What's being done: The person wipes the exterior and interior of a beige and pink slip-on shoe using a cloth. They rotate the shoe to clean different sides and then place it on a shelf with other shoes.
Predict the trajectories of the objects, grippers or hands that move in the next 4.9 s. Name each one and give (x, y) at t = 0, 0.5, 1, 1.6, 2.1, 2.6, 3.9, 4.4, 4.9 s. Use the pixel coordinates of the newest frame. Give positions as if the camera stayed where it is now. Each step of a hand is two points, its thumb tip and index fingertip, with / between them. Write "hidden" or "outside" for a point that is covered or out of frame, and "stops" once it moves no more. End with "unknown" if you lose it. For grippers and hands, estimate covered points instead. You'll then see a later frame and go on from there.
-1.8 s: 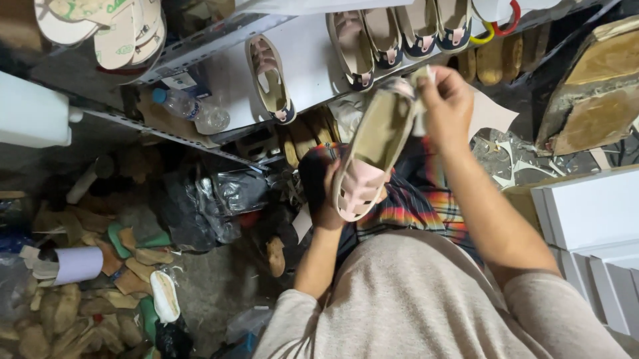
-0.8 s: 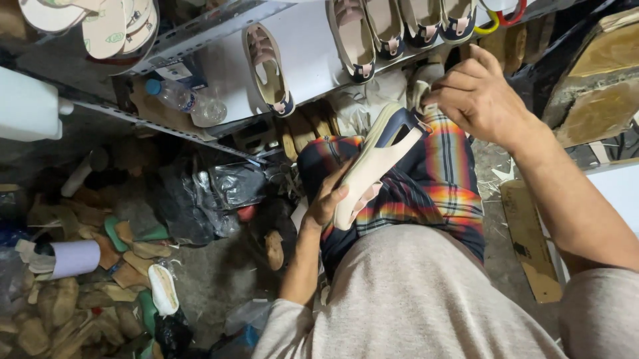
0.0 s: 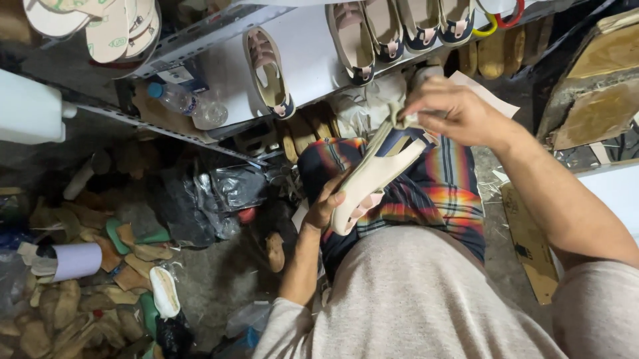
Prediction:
beige and pink slip-on shoe: (377, 170) (375, 167) (372, 158) (376, 156) (371, 148) (369, 133) (376, 121) (367, 110) (356, 102)
small beige wiping cloth: (401, 116) (410, 103) (427, 95) (408, 99) (392, 90) (377, 106) (394, 69) (356, 145) (363, 154)
left hand: (342, 193)/(359, 163) (344, 192)/(363, 162) (337, 183)/(353, 159) (356, 181)/(359, 147) (356, 164)/(356, 139) (364, 142)/(363, 116) (358, 141)/(354, 112) (358, 122)/(360, 104) (346, 115)/(343, 100)
right hand: (417, 117)/(407, 116) (420, 112)/(414, 102) (437, 86)/(439, 88) (407, 110)/(414, 95) (387, 115)/(384, 105) (378, 130)/(379, 129) (402, 86)/(402, 78) (362, 149)/(364, 147) (373, 157)/(379, 158)

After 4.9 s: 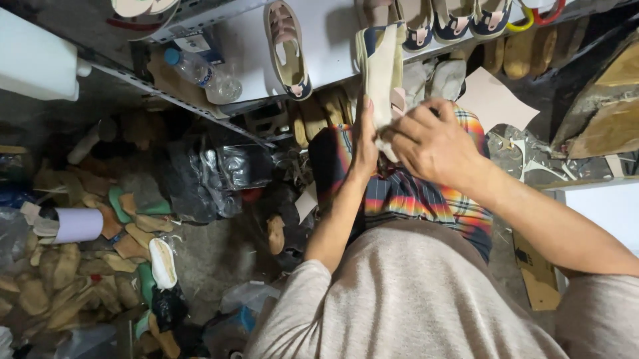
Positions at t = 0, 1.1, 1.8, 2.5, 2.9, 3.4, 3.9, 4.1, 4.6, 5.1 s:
beige and pink slip-on shoe: (382, 88) (360, 77) (359, 72) (385, 85) (365, 70) (357, 71) (379, 67) (384, 67) (383, 82) (388, 92)
small beige wiping cloth: (385, 143) (403, 135) (394, 131) (392, 68) (384, 123) (399, 140) (408, 126) (396, 140) (405, 124) (428, 56)
left hand: (371, 100)/(368, 84) (346, 91)/(348, 82) (358, 97)/(354, 83) (365, 116)/(375, 96) (355, 96)/(358, 78) (342, 94)/(348, 78) (342, 94)/(385, 78) (348, 92)/(394, 78) (352, 107)/(390, 99) (351, 123)/(395, 111)
right hand: (396, 146)/(401, 148) (412, 143)/(408, 134) (394, 135)/(396, 131) (393, 83)/(395, 76) (393, 130)/(395, 126) (408, 142)/(406, 137) (418, 139)/(412, 131) (412, 145)/(406, 138) (406, 128)/(404, 121) (434, 66)/(428, 66)

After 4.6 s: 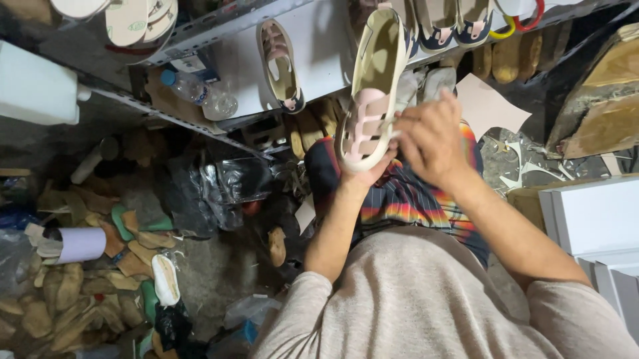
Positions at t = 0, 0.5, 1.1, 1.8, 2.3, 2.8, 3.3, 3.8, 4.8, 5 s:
beige and pink slip-on shoe: (374, 92) (380, 101) (385, 108) (396, 140) (390, 158) stops
small beige wiping cloth: (395, 132) (413, 67) (416, 91) (471, 136) (463, 176) (451, 116) (338, 85) (326, 46) (328, 59) (328, 59)
white cardboard shoe insert: hidden hidden hidden hidden hidden hidden hidden hidden (502, 36) (429, 104)
left hand: (345, 117)/(381, 108) (343, 134)/(385, 119) (332, 136)/(381, 125) (357, 120)/(386, 137) (348, 147)/(347, 139) (343, 137)/(338, 125) (334, 81)/(333, 78) (328, 49)/(304, 56) (355, 137)/(353, 123) (388, 131)/(372, 104)
right hand: (397, 136)/(394, 129) (419, 75)/(414, 76) (424, 82)/(422, 85) (463, 94)/(448, 93) (444, 141)/(443, 141) (459, 111)/(455, 84) (405, 103)/(405, 82) (504, 63)/(503, 63) (513, 75)/(518, 66) (464, 132)/(467, 116)

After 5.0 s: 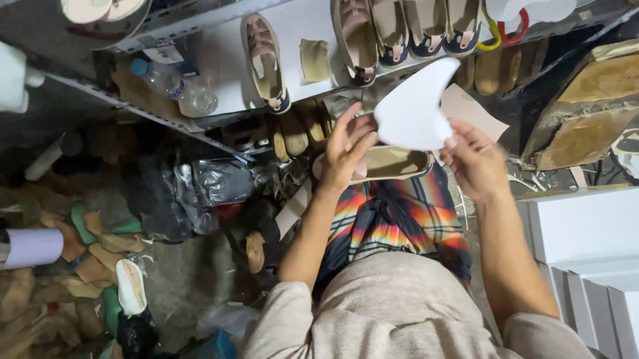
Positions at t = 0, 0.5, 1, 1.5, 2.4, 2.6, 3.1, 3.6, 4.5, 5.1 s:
beige and pink slip-on shoe: (381, 165) (381, 165) (381, 165) (381, 165) (364, 160) (363, 160) (364, 158) (365, 158) (364, 159) (374, 157)
white cardboard shoe insert: (414, 110) (369, 175) (366, 194) (373, 200) (369, 160) (369, 159) (372, 157) (374, 156) (366, 159) hidden
left hand: (373, 135)/(357, 107) (364, 157)/(363, 158) (363, 192)/(357, 168) (376, 227)/(371, 177) (321, 169)/(310, 153) (321, 169)/(310, 153) (322, 169)/(311, 153) (324, 168)/(312, 152) (324, 170)/(311, 154) (380, 177)/(377, 166)
right hand: (448, 140)/(451, 124) (375, 208)/(395, 141) (376, 224)/(378, 171) (392, 220)/(390, 183) (383, 179)/(394, 166) (388, 164)/(398, 167) (384, 174)/(388, 152) (384, 170)/(384, 143) (373, 167)/(374, 153) (379, 151)/(384, 145)

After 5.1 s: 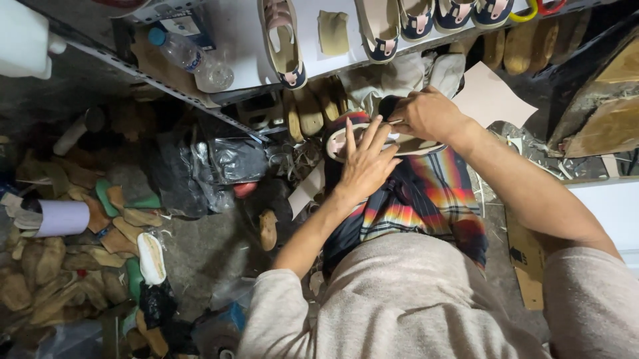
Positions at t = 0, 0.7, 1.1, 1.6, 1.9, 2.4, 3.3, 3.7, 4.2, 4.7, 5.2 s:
beige and pink slip-on shoe: (391, 140) (393, 143) (388, 140) (398, 133) (398, 124) (393, 107) (382, 95) (379, 99) (393, 107) (392, 106) (386, 103)
white cardboard shoe insert: hidden hidden (386, 139) (398, 131) (398, 120) (393, 110) (382, 92) hidden hidden hidden hidden
left hand: (397, 159)/(395, 147) (394, 157)/(389, 146) (324, 140)/(334, 138) (359, 135)/(396, 141) (363, 136)/(403, 136) (365, 125)/(390, 117) (348, 116)/(390, 107) (347, 118)/(389, 111) (361, 124)/(394, 120) (360, 121)/(386, 111) (353, 120)/(391, 117)
right hand: (396, 132)/(402, 126) (392, 125)/(392, 118) (442, 130)/(442, 124) (439, 63)/(433, 84) (429, 63)/(428, 64) (389, 105)/(391, 113) (394, 100)/(400, 88) (402, 96)/(397, 83) (398, 107)/(391, 105) (392, 110)/(392, 105) (382, 94)/(387, 102)

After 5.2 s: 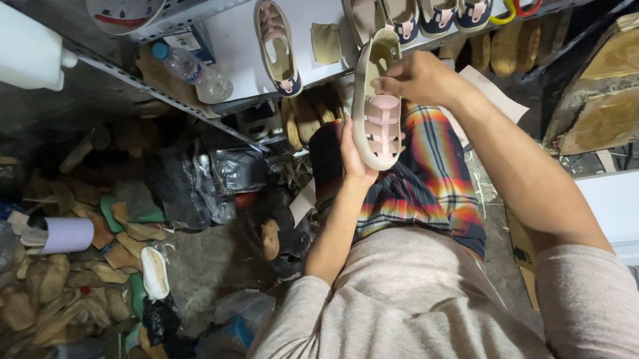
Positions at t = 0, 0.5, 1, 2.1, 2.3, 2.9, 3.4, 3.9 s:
beige and pink slip-on shoe: (378, 99) (383, 98) (385, 97) (374, 92) (367, 90) (372, 95) (380, 99) (384, 99)
left hand: (348, 116)/(384, 112) (354, 115)/(390, 110) (352, 114)/(393, 110) (353, 109)/(367, 104) (355, 102)/(354, 94) (355, 109)/(356, 100) (349, 114)/(384, 112) (352, 113)/(389, 114)
right hand: (373, 88)/(379, 96) (382, 99)/(384, 97) (392, 95)/(390, 99) (395, 108)/(391, 102) (386, 109)/(382, 98) (386, 107)/(391, 109) (401, 110)/(395, 105) (398, 110)/(400, 108)

